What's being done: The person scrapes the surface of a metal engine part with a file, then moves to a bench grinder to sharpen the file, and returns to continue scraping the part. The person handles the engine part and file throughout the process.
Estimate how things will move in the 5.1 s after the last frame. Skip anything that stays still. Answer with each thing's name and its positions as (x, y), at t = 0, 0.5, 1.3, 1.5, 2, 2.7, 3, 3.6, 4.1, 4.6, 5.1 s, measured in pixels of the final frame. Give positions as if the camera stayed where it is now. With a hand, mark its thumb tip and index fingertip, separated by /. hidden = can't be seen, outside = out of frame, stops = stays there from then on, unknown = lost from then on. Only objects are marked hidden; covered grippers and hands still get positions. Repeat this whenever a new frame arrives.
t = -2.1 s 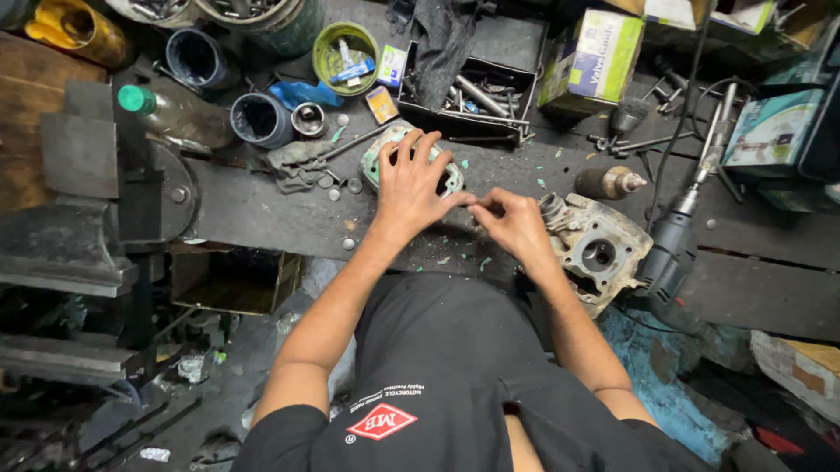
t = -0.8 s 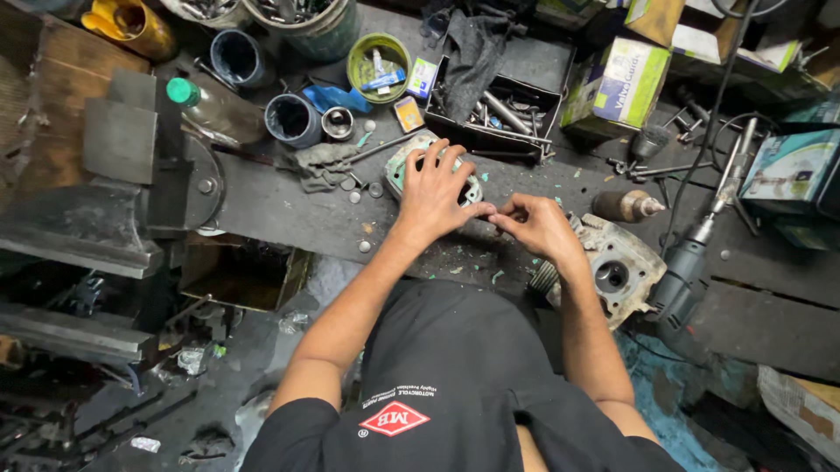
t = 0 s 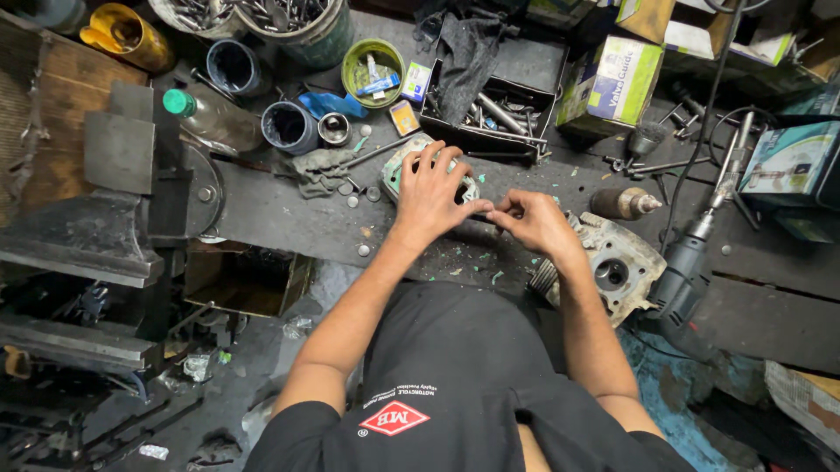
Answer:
thin flat metal file: (491, 210) (487, 210) (492, 210) (490, 203) (514, 191) (467, 232) (467, 229) (473, 220) (472, 219) (475, 218) (479, 219)
left hand: (490, 208)/(466, 173) (485, 210)/(465, 170) (488, 208)/(462, 172) (489, 201)/(461, 169) (470, 225)/(425, 176) (439, 255)/(435, 189) (475, 234)/(447, 180) (472, 218)/(444, 180) (471, 220)/(441, 186) (474, 220)/(443, 186) (477, 219)/(446, 163)
right hand: (490, 215)/(502, 214) (484, 218)/(495, 214) (493, 217)/(504, 211) (493, 212)/(505, 207) (500, 189)/(509, 188) (472, 238)/(481, 230) (477, 231)/(486, 225) (477, 228)/(489, 222) (473, 229)/(485, 223) (476, 232)/(486, 224) (480, 228)/(493, 223)

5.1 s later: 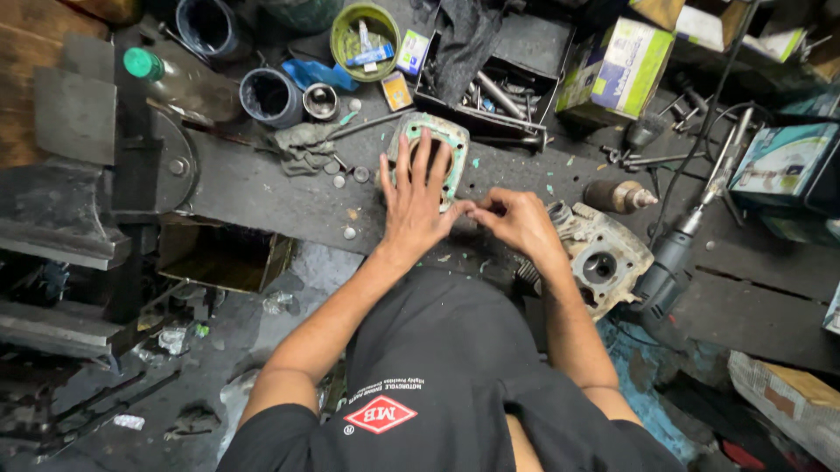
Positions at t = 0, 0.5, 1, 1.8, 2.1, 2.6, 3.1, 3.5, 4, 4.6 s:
thin flat metal file: (472, 206) (474, 205) (471, 206) (472, 204) (475, 199) (474, 201) (475, 204) (473, 196) (471, 195) (481, 180)
left hand: (471, 206)/(443, 145) (474, 205)/(441, 166) (470, 207)/(437, 180) (470, 207)/(436, 178) (469, 196)/(435, 175) (469, 201)/(436, 174) (476, 203)/(437, 178) (467, 192)/(431, 171) (470, 192)/(443, 140) (479, 180)/(449, 132)
right hand: (474, 215)/(487, 210) (474, 214)/(486, 208) (469, 215)/(478, 209) (472, 213)/(482, 208) (475, 206)/(486, 202) (474, 209)/(487, 206) (476, 213)/(487, 208) (474, 203)/(487, 202) (472, 201)/(485, 197) (482, 191)/(496, 191)

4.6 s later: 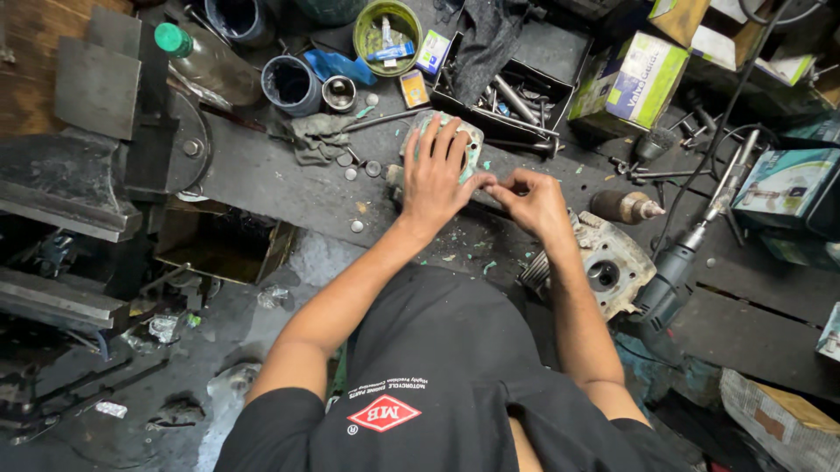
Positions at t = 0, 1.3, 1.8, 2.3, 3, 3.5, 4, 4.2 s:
thin flat metal file: (491, 182) (489, 182) (490, 182) (492, 182) (500, 184) (498, 178) (508, 190) (479, 203)
left hand: (490, 181)/(464, 131) (494, 180)/(466, 136) (491, 179)/(468, 134) (490, 178)/(468, 134) (498, 180)/(470, 141) (494, 176)/(467, 145) (481, 202)/(459, 132) (481, 209)/(455, 158)

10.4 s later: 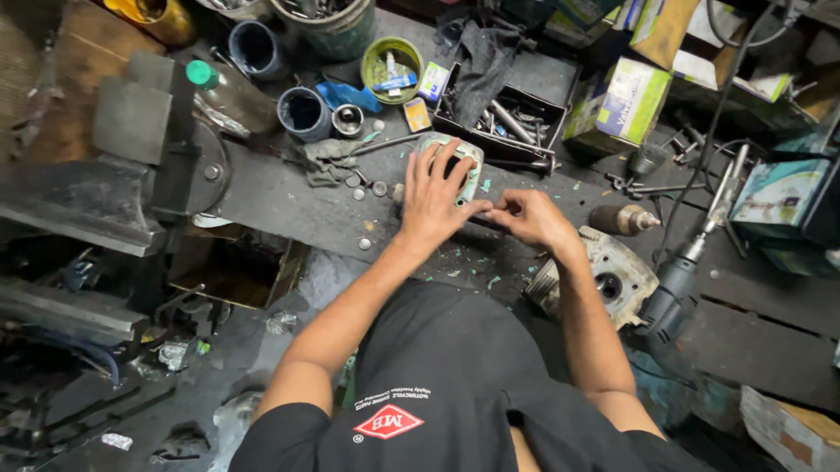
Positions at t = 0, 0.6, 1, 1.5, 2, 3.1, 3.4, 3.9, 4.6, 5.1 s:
thin flat metal file: (491, 208) (491, 196) (494, 201) (492, 191) (536, 163) (494, 204) (494, 193) (490, 206) (493, 194) (495, 198)
left hand: (485, 207)/(468, 159) (487, 191)/(469, 157) (490, 198)/(471, 158) (491, 188)/(469, 164) (484, 204)/(451, 144) (495, 202)/(464, 151) (494, 190)/(466, 151) (488, 205)/(464, 152) (491, 188)/(464, 149) (489, 194)/(463, 153)
right hand: (489, 214)/(501, 211) (495, 204)/(506, 207) (491, 208)/(499, 203) (491, 197)/(501, 196) (529, 186)/(537, 174) (497, 209)/(498, 201) (496, 200)/(498, 192) (493, 212)/(494, 205) (500, 199)/(502, 193) (497, 204)/(499, 196)

